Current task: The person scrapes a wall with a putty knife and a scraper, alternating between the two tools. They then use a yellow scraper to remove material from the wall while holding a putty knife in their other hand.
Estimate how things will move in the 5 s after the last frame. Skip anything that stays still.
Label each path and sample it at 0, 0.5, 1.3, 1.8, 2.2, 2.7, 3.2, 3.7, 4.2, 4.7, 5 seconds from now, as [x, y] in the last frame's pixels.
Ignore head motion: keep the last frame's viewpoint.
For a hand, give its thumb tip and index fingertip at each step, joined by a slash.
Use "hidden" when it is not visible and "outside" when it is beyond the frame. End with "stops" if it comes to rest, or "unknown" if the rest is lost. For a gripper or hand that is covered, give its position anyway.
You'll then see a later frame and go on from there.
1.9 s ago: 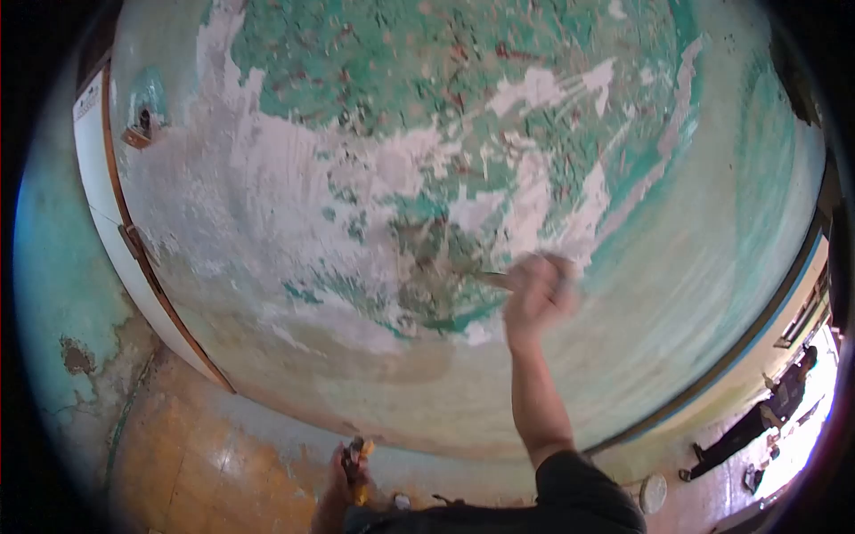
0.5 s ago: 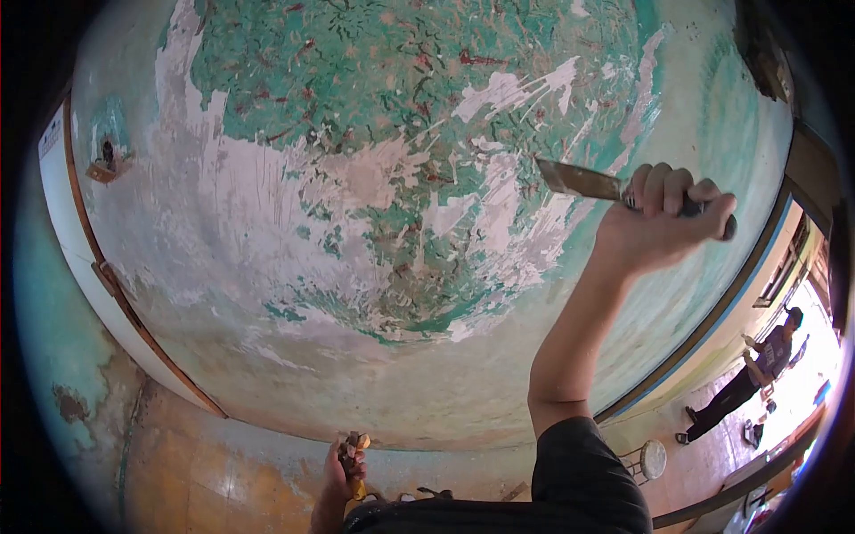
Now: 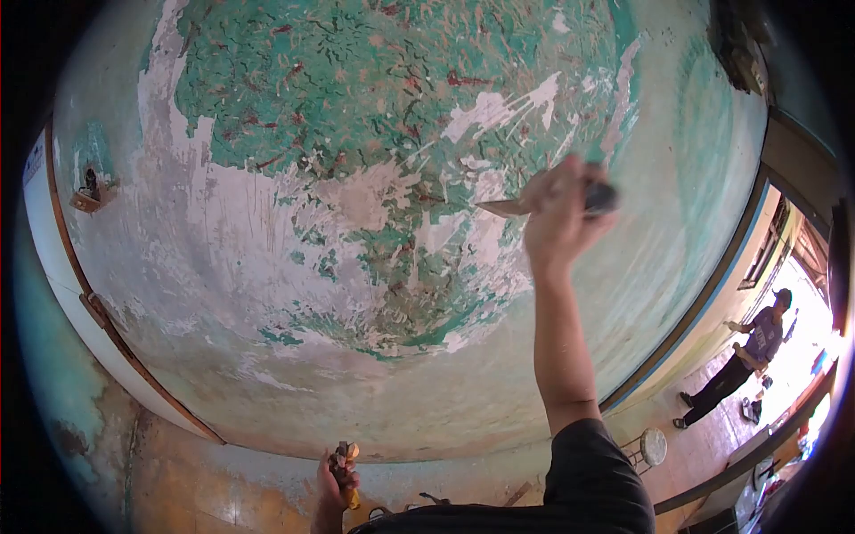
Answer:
putty knife with green and black handle: [541, 203] [531, 197] [489, 207] [502, 197] [550, 190] [515, 184] [482, 169] [580, 95] [606, 76] [522, 120] [608, 89]
yellow plastic scraper: [350, 477] [351, 473] [358, 467] [361, 471] [354, 476] [343, 473] [339, 472] [328, 467] [325, 461] [316, 460] [315, 465]
small metal scraper with dark handle: [339, 462] [341, 458] [348, 452] [351, 456] [344, 459] [332, 457] [328, 455] [318, 450] [315, 444] [305, 441] [303, 448]
left hand: [324, 449]/[339, 466] [325, 444]/[340, 461] [332, 440]/[347, 457] [334, 444]/[350, 461] [329, 446]/[345, 463] [315, 446]/[331, 462] [312, 442]/[326, 460] [301, 437]/[316, 454] [299, 431]/[315, 448] [287, 429]/[305, 447] [287, 433]/[305, 451]
right hand: [589, 151]/[580, 177] [574, 149]/[564, 188] [521, 152]/[519, 174] [519, 151]/[517, 171] [561, 153]/[558, 164] [545, 126]/[538, 146] [561, 100]/[559, 120] [557, 60]/[545, 86] [605, 32]/[592, 60] [615, 43]/[608, 71] [648, 39]/[638, 78]

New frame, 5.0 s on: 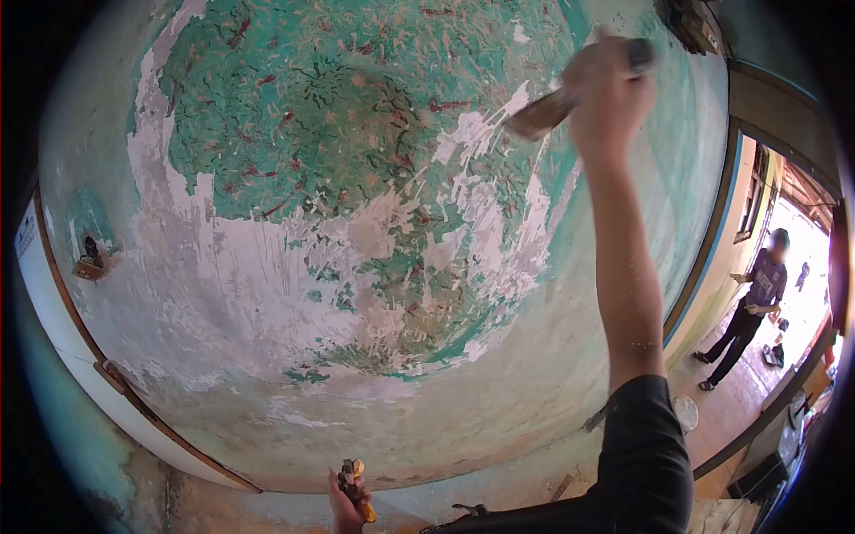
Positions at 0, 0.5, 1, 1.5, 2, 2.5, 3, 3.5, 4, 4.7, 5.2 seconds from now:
putty knife with green and black handle: [574, 93] [483, 151] [481, 177] [481, 181] [551, 104] [493, 158] [520, 103] [529, 89] [499, 127] [496, 166] [536, 125]
yellow plastic scraper: [362, 493] [369, 498] [413, 512] [432, 531] outside [417, 519] [393, 516] [383, 518] [372, 527] outside outside
small metal scraper with dark handle: [347, 478] [352, 481] [394, 499] [412, 523] [407, 530] [394, 509] [372, 503] [363, 504] [350, 514] [365, 529] [373, 533]
left hand: [329, 467]/[349, 481] [331, 475]/[354, 489] [370, 498]/[396, 506] [393, 529]/[416, 528] [385, 533]/[408, 528] [372, 510]/[398, 514] [351, 503]/[380, 510] [341, 503]/[370, 511] [326, 514]/[354, 518] [342, 530]/[369, 533] outside
right hand: [602, 40]/[599, 77] [502, 79]/[507, 102] [474, 109]/[476, 122] [466, 136]/[466, 140] [545, 53]/[533, 74] [493, 91]/[496, 120] [495, 63]/[500, 82] [493, 63]/[492, 83] [438, 109]/[438, 125] [487, 135]/[481, 146] [461, 141]/[471, 156]

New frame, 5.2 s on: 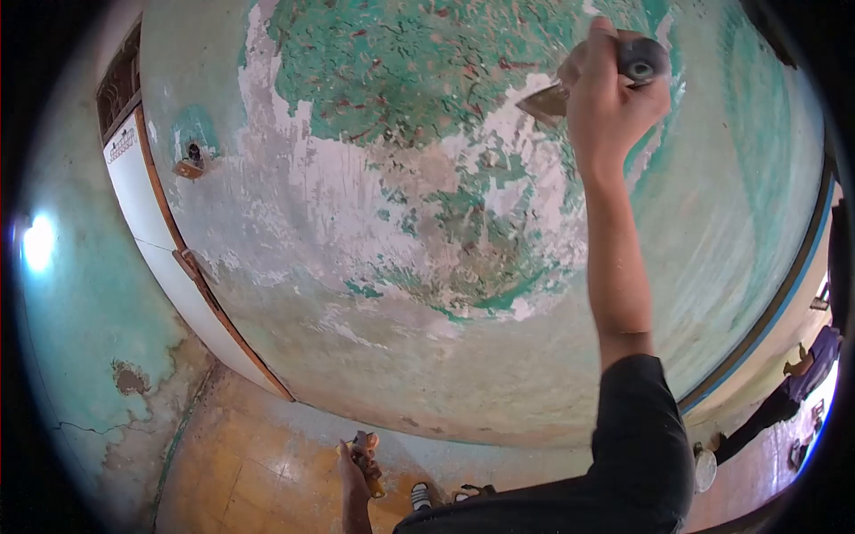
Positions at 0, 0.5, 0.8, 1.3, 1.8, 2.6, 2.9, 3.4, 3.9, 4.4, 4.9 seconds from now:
putty knife with green and black handle: [584, 85] [444, 432] [507, 458] [519, 462] [399, 393] [393, 241] [367, 244] [395, 219] [369, 246] [379, 233] [390, 205]
yellow plastic scraper: [371, 467] [374, 458] [375, 453] [377, 446] hidden hidden hidden [307, 447] [312, 431] [318, 412] [274, 180]
left hand: [337, 441]/[362, 454] [393, 521]/[376, 519] [393, 527]/[388, 532] [393, 440]/[391, 448] [310, 455]/[310, 461] [307, 422]/[309, 435] [305, 417]/[309, 429] [313, 425]/[311, 434] [309, 422]/[311, 435] [332, 409]/[329, 419] [308, 199]/[289, 200]
right hand: [511, 92]/[521, 107] [433, 436]/[454, 434] [497, 466]/[507, 463] [508, 458]/[510, 464] [389, 378]/[397, 393] [364, 229]/[386, 232] [340, 238]/[364, 241] [347, 250]/[362, 253] [351, 233]/[372, 235] [351, 228]/[373, 230] [347, 236]/[364, 239]

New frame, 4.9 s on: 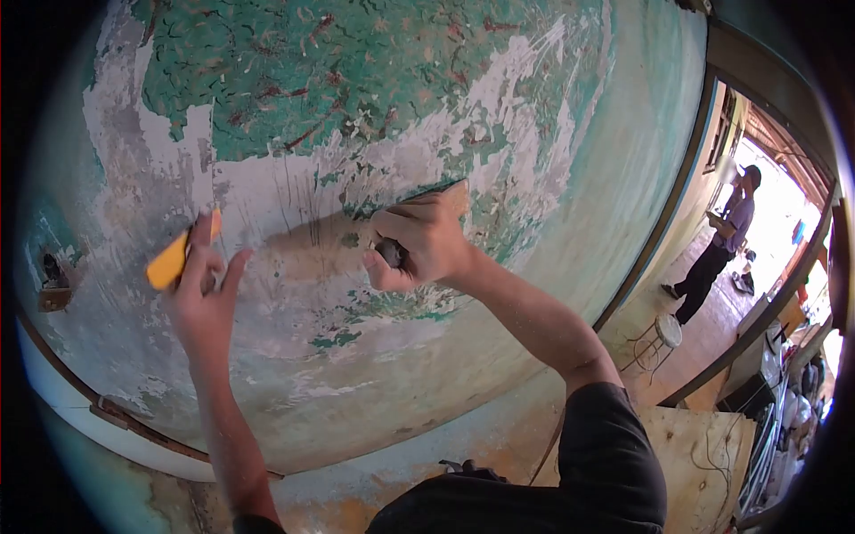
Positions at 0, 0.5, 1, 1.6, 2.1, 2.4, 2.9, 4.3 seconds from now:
putty knife with green and black handle: [419, 224] [416, 275] [406, 297] [446, 202] [456, 189] [424, 272] [432, 253] [504, 373]
yellow plastic scraper: [182, 256] [190, 236] [188, 236] [189, 239] [191, 240] [189, 239] [190, 240] [377, 424]
left hand: [244, 263]/[219, 278] [243, 229]/[218, 246] [247, 229]/[218, 253] [243, 233]/[216, 257] [244, 236]/[218, 257] [245, 224]/[218, 248] [243, 230]/[218, 255] [406, 424]/[395, 435]
right hand: [372, 293]/[394, 285] [371, 294]/[395, 287] [364, 304]/[389, 295] [390, 229]/[413, 228] [404, 236]/[430, 230] [390, 304]/[417, 271] [394, 269]/[417, 248] [530, 338]/[526, 351]

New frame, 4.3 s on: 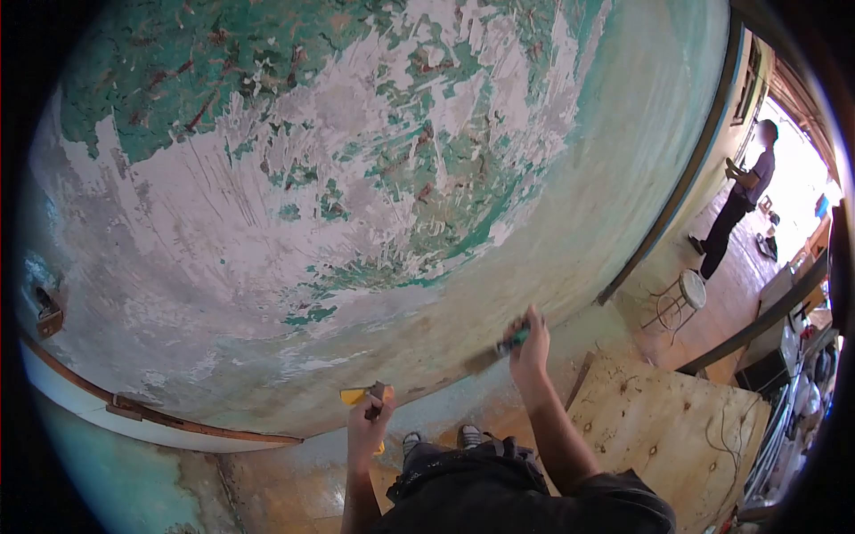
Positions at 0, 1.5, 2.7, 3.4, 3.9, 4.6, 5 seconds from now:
putty knife with green and black handle: [502, 348] [481, 183] [435, 310] [430, 316] [414, 312] [509, 387] [536, 378]
yellow plastic scraper: [363, 403] [369, 397] [381, 400] [388, 409] [411, 405] [394, 420] [399, 403]
small metal scraper with dark handle: [375, 399] [383, 395] hidden [401, 414] [402, 402] [406, 418] [413, 406]
left hand: [393, 404]/[383, 415] [399, 402]/[393, 413] [414, 403]/[406, 411] [418, 407]/[412, 419] [420, 389]/[412, 402] [415, 422]/[413, 435] [428, 408]/[420, 419]
right hand: [534, 308]/[529, 322] [514, 166]/[506, 188] [427, 386]/[440, 355] [415, 358]/[433, 327] [397, 367]/[414, 328] [519, 346]/[515, 362] [563, 356]/[553, 371]

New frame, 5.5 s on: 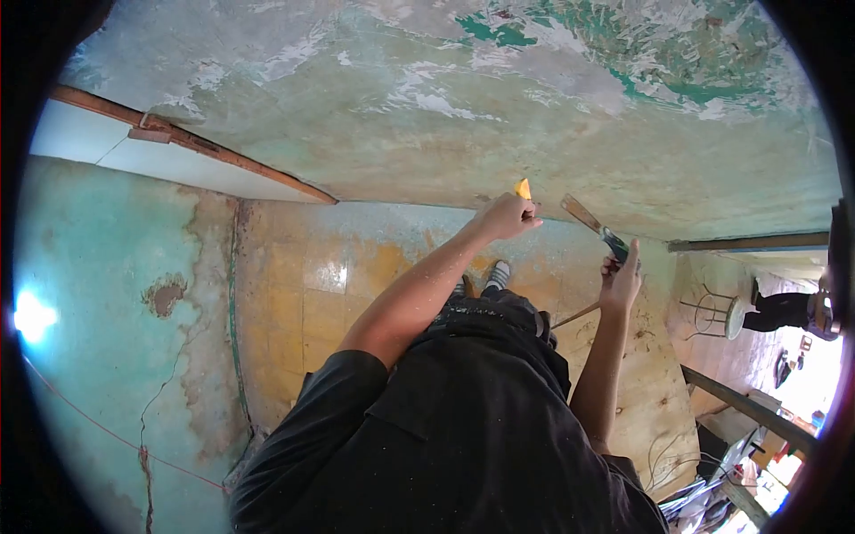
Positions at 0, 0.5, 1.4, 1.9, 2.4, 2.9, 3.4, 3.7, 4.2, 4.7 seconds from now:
putty knife with green and black handle: [601, 231] [531, 258] [489, 225] [500, 221] [471, 222] [423, 208] [480, 159] [531, 60] outside outside
yellow plastic scraper: [524, 195] [473, 232] [501, 206] [506, 207] [476, 224] [553, 209] [577, 136] [604, 54] outside outside
small metal scraper with dark handle: [513, 214] [491, 222] [501, 184] [483, 178] [449, 204] [404, 181] hidden hidden hidden hidden
left hand: [538, 222]/[523, 220] [500, 213]/[497, 234] [480, 184]/[501, 207] [495, 191]/[505, 180] [456, 205]/[471, 195] [423, 190]/[402, 151] [508, 164]/[496, 125] [563, 55]/[548, 46] outside outside
right hand: [636, 242]/[621, 254] [546, 281]/[535, 273] [488, 259]/[480, 241] [491, 268]/[511, 251] [466, 272]/[490, 254] [548, 235]/[544, 230] [573, 165]/[576, 151] [596, 92]/[631, 65] [586, 31]/outside outside

